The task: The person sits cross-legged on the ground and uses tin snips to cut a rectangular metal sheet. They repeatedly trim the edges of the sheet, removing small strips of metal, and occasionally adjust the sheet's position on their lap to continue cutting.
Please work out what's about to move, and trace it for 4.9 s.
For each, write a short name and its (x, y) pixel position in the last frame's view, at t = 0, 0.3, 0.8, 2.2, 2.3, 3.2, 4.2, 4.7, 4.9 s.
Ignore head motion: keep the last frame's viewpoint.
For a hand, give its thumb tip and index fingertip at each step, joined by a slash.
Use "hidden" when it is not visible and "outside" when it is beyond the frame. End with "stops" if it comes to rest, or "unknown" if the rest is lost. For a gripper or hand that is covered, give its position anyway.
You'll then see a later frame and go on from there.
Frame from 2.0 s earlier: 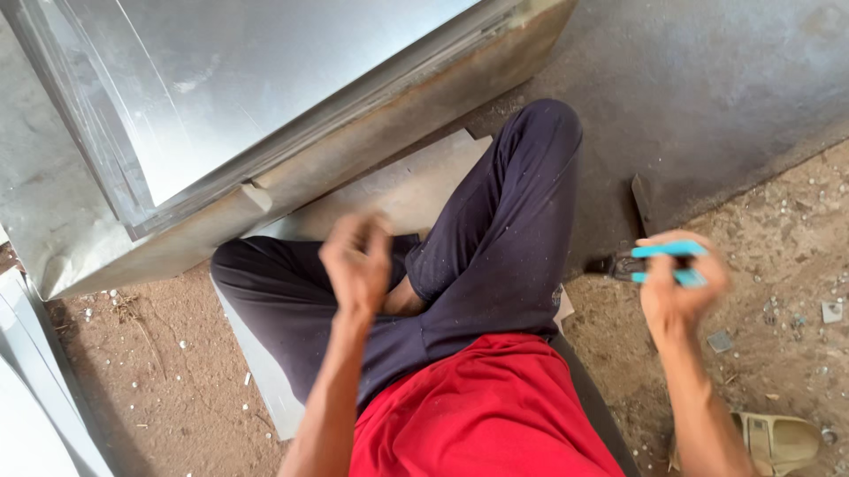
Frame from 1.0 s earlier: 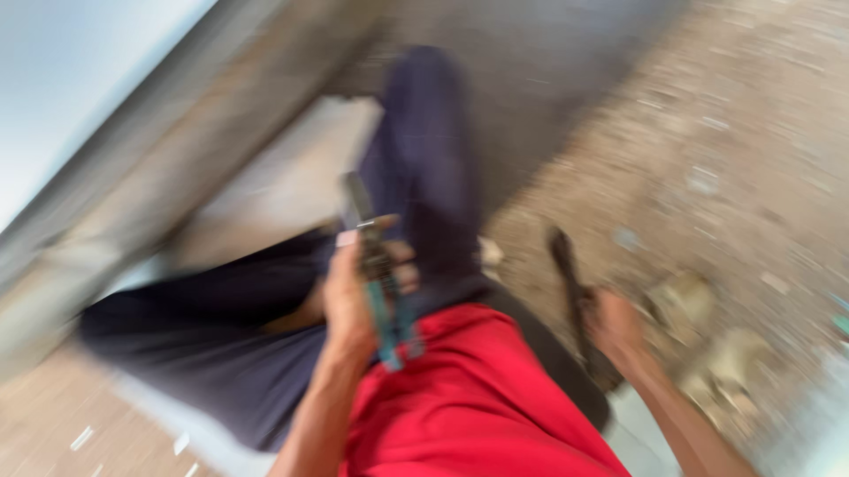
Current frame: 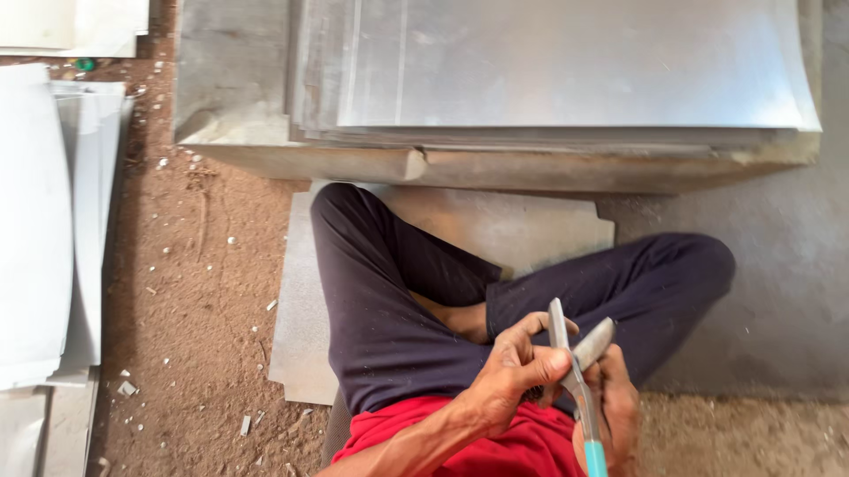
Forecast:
tin snips with teal handles: (577, 382) (565, 358) (569, 332) (495, 296) (499, 298) (582, 332) (593, 315) (610, 363) (630, 343)
rectangular scribed metal sheet: (570, 60) (570, 60) (551, 55) (480, 164) (481, 163) (435, 208) (450, 192) (426, 207) (417, 203)
left hand: (564, 353)/(571, 332) (550, 325)/(563, 284) (433, 114)/(400, 72) (421, 231)/(430, 230) (423, 234)/(431, 233) (531, 250)/(537, 250) (547, 216)/(549, 218) (566, 228)/(567, 228) (560, 227)/(560, 229)
right hand: (590, 370)/(574, 368) (570, 364)/(551, 345) (559, 399)/(542, 375) (485, 352)/(481, 330) (489, 355)/(486, 338) (540, 394)/(536, 359) (581, 340)/(588, 335) (581, 404)/(578, 405) (587, 378)/(584, 369)

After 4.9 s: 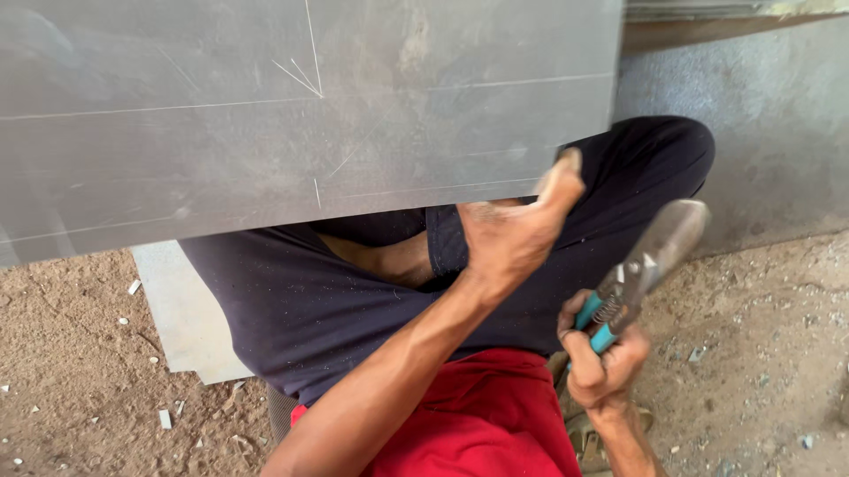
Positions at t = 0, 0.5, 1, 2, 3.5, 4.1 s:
tin snips with teal handles: (626, 289) (576, 275) (441, 265) (446, 254) (572, 250) (566, 240)
rectangular scribed metal sheet: (305, 109) (295, 89) (434, 70) (416, 82) (434, 70) (347, 23)
left hand: (579, 165)/(568, 157) (54, 170)/(91, 167) (313, 204)/(323, 193) (334, 203)/(334, 195) (605, 176)/(592, 164) (302, 137)/(298, 128)
right hand: (577, 335)/(569, 317) (539, 322)/(531, 310) (452, 371)/(413, 314) (455, 325)/(447, 318) (553, 301)/(545, 283) (552, 305)/(543, 298)

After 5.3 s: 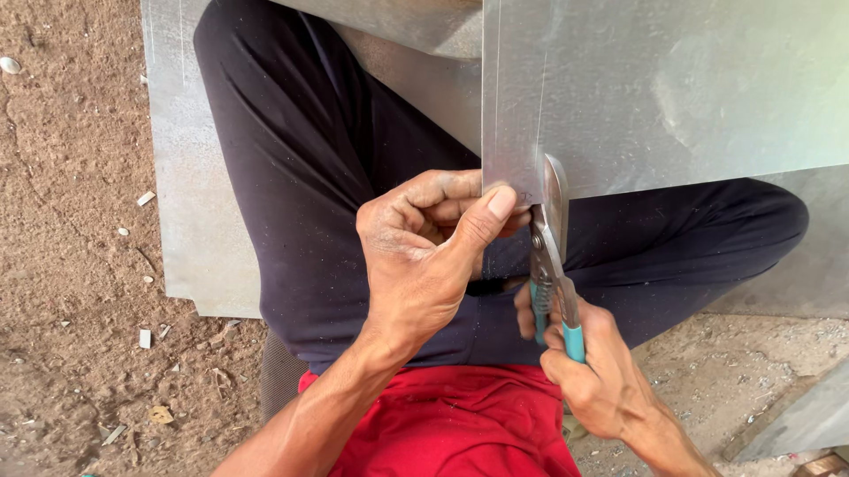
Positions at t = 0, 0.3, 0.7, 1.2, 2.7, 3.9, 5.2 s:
tin snips with teal handles: (550, 262) (551, 263) (606, 295) (614, 286) (513, 293) (510, 266) (593, 290)
rectangular scribed metal sheet: (663, 90) (660, 96) (500, 72) (455, 107) (639, 115) (650, 139) (487, 87)
left hand: (498, 198)/(501, 186) (506, 175)/(496, 171) (570, 171)/(559, 190) (643, 223)/(638, 207) (478, 198)/(474, 186) (541, 65)/(494, 131) (675, 243)/(666, 228)
right hand: (548, 356)/(523, 316) (550, 339)/(538, 331) (587, 374)/(562, 308) (573, 348)/(564, 291) (520, 383)/(483, 323) (510, 339)/(499, 332) (582, 316)/(549, 325)

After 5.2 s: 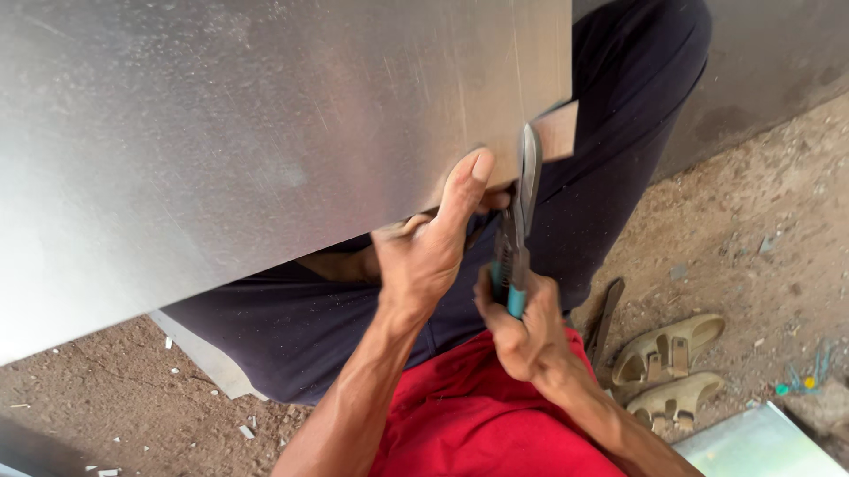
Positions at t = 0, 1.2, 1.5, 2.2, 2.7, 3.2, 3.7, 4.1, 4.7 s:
tin snips with teal handles: (517, 232) (518, 233) (501, 228) (556, 212) (508, 211) (405, 271) (388, 260) (378, 245) (399, 241)
rectangular scribed metal sheet: (272, 133) (837, 146) (743, 156) stops
left hand: (486, 165)/(485, 148) (792, 234)/(751, 212) (827, 327)/(805, 315) (237, 162)/(298, 128) outside (217, 235)/(233, 215) (202, 233)/(221, 222) (207, 237)/(229, 219) (98, 185)/(175, 196)
right hand: (512, 267)/(490, 289) (490, 295)/(480, 293) (480, 299)/(467, 292) (516, 274)/(500, 270) (492, 285)/(476, 268) (445, 359)/(415, 308) (406, 352)/(391, 291) (398, 331)/(389, 284) (443, 310)/(422, 287)

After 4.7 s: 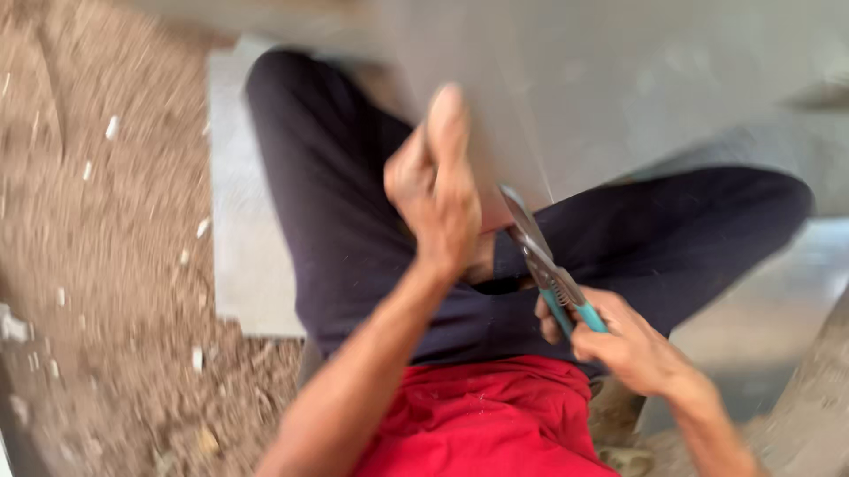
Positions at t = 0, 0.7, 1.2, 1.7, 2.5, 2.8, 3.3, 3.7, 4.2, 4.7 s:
tin snips with teal handles: (547, 269) (612, 263) (629, 268) (601, 302) (506, 251) (513, 249) (612, 294) (625, 284) (628, 276) (653, 299)
rectangular scribed metal sheet: (597, 86) (390, 102) (386, 87) (414, 77) (629, 108) (629, 121) (408, 48) (412, 87) (415, 92) (412, 49)
left hand: (452, 103)/(470, 144) (637, 199)/(634, 187) (648, 176)/(632, 170) (369, 126)/(389, 146) (462, 191)/(459, 189) (473, 188)/(470, 188) (604, 176)/(596, 192) (670, 221)/(660, 214) (674, 220)/(665, 207) (690, 219)/(645, 169)
right hand: (575, 344)/(544, 315) (579, 331)/(566, 281) (627, 312)/(629, 304) (580, 349)/(571, 345) (506, 337)/(477, 289) (511, 323)/(504, 320) (577, 356)/(556, 310) (585, 348)/(572, 295) (595, 326)/(581, 314) (610, 346)/(601, 336)

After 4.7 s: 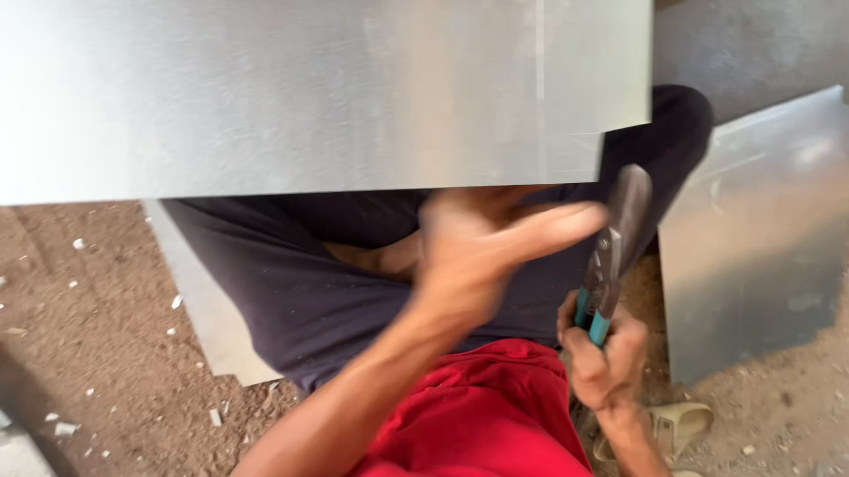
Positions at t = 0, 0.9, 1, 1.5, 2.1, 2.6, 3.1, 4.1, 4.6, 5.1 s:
tin snips with teal handles: (606, 268) (450, 254) (445, 245) (459, 244) (560, 263) (554, 238) (562, 240) (404, 261) (411, 253) (534, 263)
rectangular scribed metal sheet: (325, 95) (422, 87) (412, 88) (392, 95) (319, 141) (349, 154) (319, 132) (386, 119) (390, 122) (301, 105)
left hand: (523, 191)/(483, 151) (340, 205)/(354, 195) (339, 205)/(353, 196) (330, 187)/(330, 189) (489, 182)/(496, 176) (524, 178)/(525, 162) (508, 150)/(507, 147) (309, 219)/(314, 210) (311, 208)/(317, 208) (431, 164)/(444, 172)
right hand: (571, 329)/(563, 320) (463, 352)/(438, 303) (458, 343)/(434, 290) (462, 321)/(460, 318) (533, 346)/(513, 296) (533, 317)/(517, 281) (563, 299)/(567, 287) (420, 347)/(392, 300) (422, 325)/(421, 324) (512, 342)/(491, 295)

